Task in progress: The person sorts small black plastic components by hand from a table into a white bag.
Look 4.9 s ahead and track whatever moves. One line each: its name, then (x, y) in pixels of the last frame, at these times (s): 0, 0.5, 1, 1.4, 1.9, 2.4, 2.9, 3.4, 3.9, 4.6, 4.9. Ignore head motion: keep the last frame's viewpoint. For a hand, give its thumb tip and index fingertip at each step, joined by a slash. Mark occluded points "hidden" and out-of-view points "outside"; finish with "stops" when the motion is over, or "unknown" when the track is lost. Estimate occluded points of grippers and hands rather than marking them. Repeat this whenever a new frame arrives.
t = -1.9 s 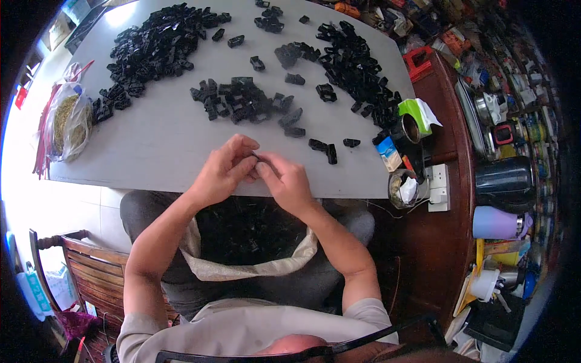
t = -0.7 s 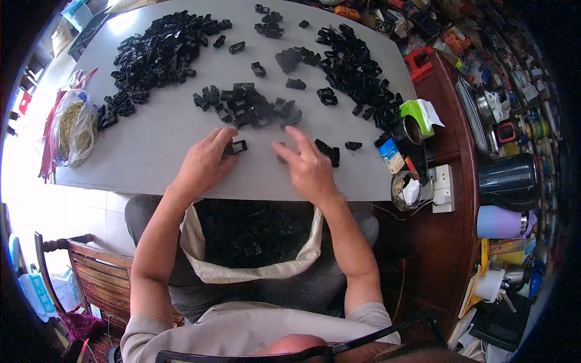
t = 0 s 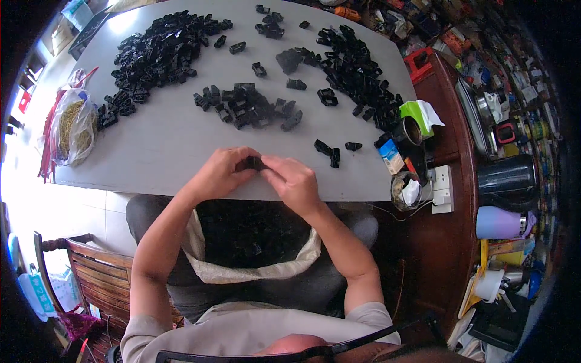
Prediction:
small black plastic frame: (248, 163) (249, 161) (256, 167) (261, 177) hidden hidden hidden hidden hidden hidden hidden
small black plastic component: (258, 164) (260, 167) (262, 169) (267, 179) hidden hidden hidden hidden hidden hidden hidden
small black plastic frame: hidden hidden hidden hidden (241, 121) (247, 133) (243, 142) (259, 166) (265, 168) hidden hidden
small black plastic component: (322, 147) (322, 147) (322, 147) (322, 147) (322, 147) (304, 159) (297, 171) (269, 166) (268, 170) hidden hidden
small black plastic frame: hidden hidden hidden hidden hidden hidden hidden (223, 115) (223, 115) (224, 125) (254, 153)
small black plastic component: (335, 158) (335, 158) (335, 158) (335, 158) (335, 158) (335, 158) (335, 158) (335, 158) (335, 158) (333, 159) (313, 153)
left hand: (250, 174)/(258, 156) (254, 168)/(256, 159) (260, 171)/(257, 161) (262, 180)/(262, 173) (241, 134)/(236, 121) (239, 145)/(237, 138) (240, 152)/(238, 136) (262, 178)/(265, 161) (264, 171)/(268, 166) (217, 136)/(220, 126) (252, 163)/(253, 145)
right hand: (264, 172)/(264, 158) (261, 175)/(262, 160) (262, 178)/(260, 169) (263, 189)/(266, 180) (274, 195)/(275, 189) (296, 158)/(303, 145) (305, 168)/(298, 155) (274, 175)/(275, 161) (270, 172)/(270, 162) (340, 162)/(333, 147) (314, 165)/(312, 148)

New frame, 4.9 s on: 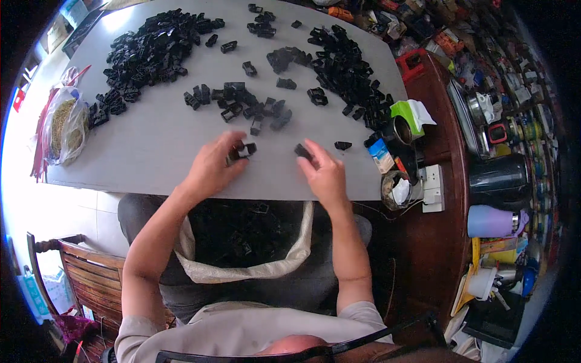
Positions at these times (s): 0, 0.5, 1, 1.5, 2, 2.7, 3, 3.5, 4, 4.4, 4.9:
small black plastic frame: (244, 152) (248, 167) hidden hidden hidden hidden hidden hidden hidden hidden hidden
small black plastic component: (303, 152) (258, 166) hidden hidden hidden hidden hidden hidden hidden hidden hidden
small black plastic frame: (256, 127) (256, 127) (256, 127) (256, 127) (249, 138) (248, 150) (247, 150) (249, 160) (261, 160) stops
small black plastic component: (343, 145) (343, 145) (343, 145) (343, 145) (333, 145) (277, 158) (272, 155) (259, 159) (265, 162) hidden hidden
left hand: (242, 162)/(243, 144) (253, 179)/(258, 162) (254, 163)/(258, 163) (253, 153)/(251, 140) (248, 151)/(245, 138) (251, 159)/(251, 144) (249, 158)/(251, 144) (257, 172)/(261, 158) (258, 157)/(261, 161) (259, 168)/(262, 170) (263, 169)/(262, 154)
right hand: (304, 164)/(303, 148) (263, 176)/(263, 161) (261, 173)/(259, 158) (264, 195)/(262, 188) (335, 152)/(340, 140) (275, 167)/(280, 148) (280, 159)/(276, 144) (265, 168)/(267, 156) (265, 166)/(267, 154) (264, 170)/(261, 163) (265, 171)/(261, 164)

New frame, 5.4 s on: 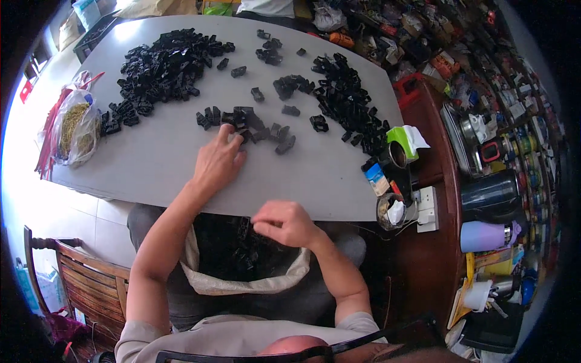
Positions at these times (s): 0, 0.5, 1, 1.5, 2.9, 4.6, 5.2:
white woven bag: (245, 257) (245, 257) (245, 257) (246, 253) (240, 244) (237, 256) (237, 256)
bunch of black plastic frames: (247, 124) (247, 124) (247, 124) (247, 124) (247, 124) (257, 133) (264, 133)
left hand: (240, 155)/(238, 140) (244, 158)/(246, 141) (204, 193)/(197, 176) (194, 241)/(191, 233) (258, 300)/(264, 293) (242, 144)/(242, 117) (250, 152)/(255, 114)
right hand: (256, 232)/(255, 219) (235, 271)/(229, 245) (265, 257)/(274, 229) (221, 266)/(215, 238) (250, 266)/(259, 235) (270, 158)/(281, 133) (273, 157)/(288, 129)

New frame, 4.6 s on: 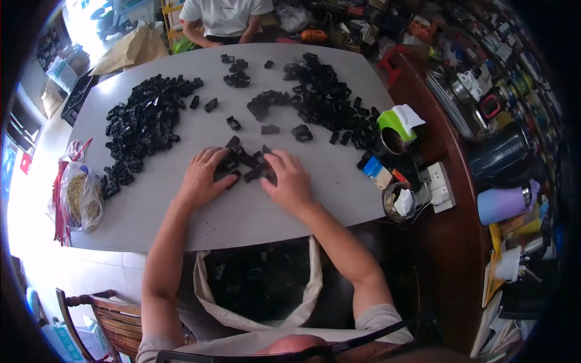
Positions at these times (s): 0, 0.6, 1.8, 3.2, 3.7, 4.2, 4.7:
bunch of black plastic frames: (243, 162) (248, 162) (251, 171) (238, 141) (229, 145) stops
bunch of black plastic components: (121, 171) (121, 171) (121, 171) (121, 171) (129, 162) (142, 156) (148, 176)
left hand: (233, 176)/(227, 150) (243, 181)/(238, 143) (257, 189)/(251, 150) (250, 159)/(239, 130) (155, 159)/(128, 147) (161, 168)/(138, 145) (166, 190)/(146, 167)
right hand: (265, 181)/(268, 155) (267, 180)/(272, 150) (260, 194)/(258, 156) (245, 165)/(252, 124) (160, 143)/(166, 116) (146, 148)/(150, 129) (153, 173)/(152, 153)

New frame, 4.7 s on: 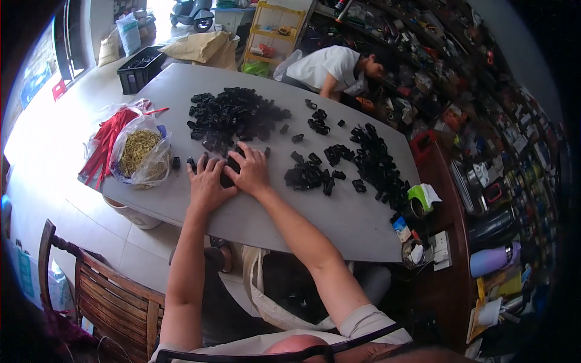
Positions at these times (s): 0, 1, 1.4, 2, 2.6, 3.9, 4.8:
bunch of black plastic frames: (310, 173) (310, 173) (310, 173) (310, 173) (315, 176) (299, 201) (288, 201)
bunch of black plastic components: (227, 170) (335, 222) (368, 221) (374, 218) stops
bunch of black plastic frames: (376, 165) (376, 165) (376, 165) (373, 170) (333, 159) (306, 178) (306, 178)
small black plastic component: hidden hidden hidden hidden hidden (353, 233) (328, 230)
left hand: (233, 189)/(223, 161) (324, 245)/(327, 214) (358, 241)/(361, 212) (346, 210)/(349, 182) (318, 198)/(315, 168) (300, 211)/(297, 189) (270, 226)/(271, 216)
right hand: (225, 169)/(231, 152) (325, 224)/(335, 210) (359, 219)/(367, 207) (383, 167)/(392, 162) (335, 164)/(344, 154) (348, 237)/(356, 230) (328, 235)/(334, 230)

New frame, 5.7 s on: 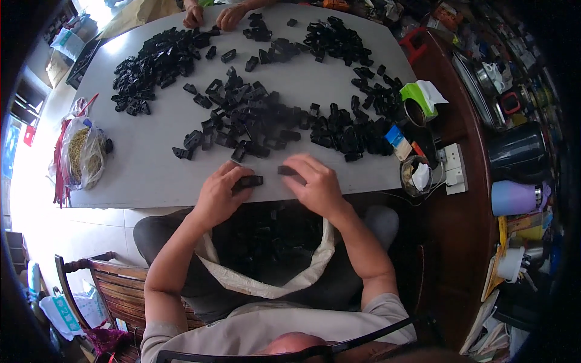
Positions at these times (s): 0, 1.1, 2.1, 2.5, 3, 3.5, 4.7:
small black plastic component: (288, 171) (266, 188) hidden hidden hidden hidden hidden
small black plastic frame: (240, 152) (240, 152) (246, 170) (252, 177) (263, 189) (267, 190) hidden
small black plastic component: hidden hidden (329, 156) (313, 157) (273, 183) (277, 192) hidden
left hand: (248, 190)/(250, 172) (259, 194)/(263, 184) (240, 166)/(240, 161) (252, 177)/(258, 172) (266, 196)/(271, 183) (267, 198)/(271, 186) (255, 175)/(256, 157)
right hand: (287, 180)/(286, 162) (266, 192)/(266, 189) (327, 166)/(333, 160) (313, 166)/(316, 155) (277, 192)/(276, 177) (278, 199)/(278, 185) (278, 195)/(279, 188)

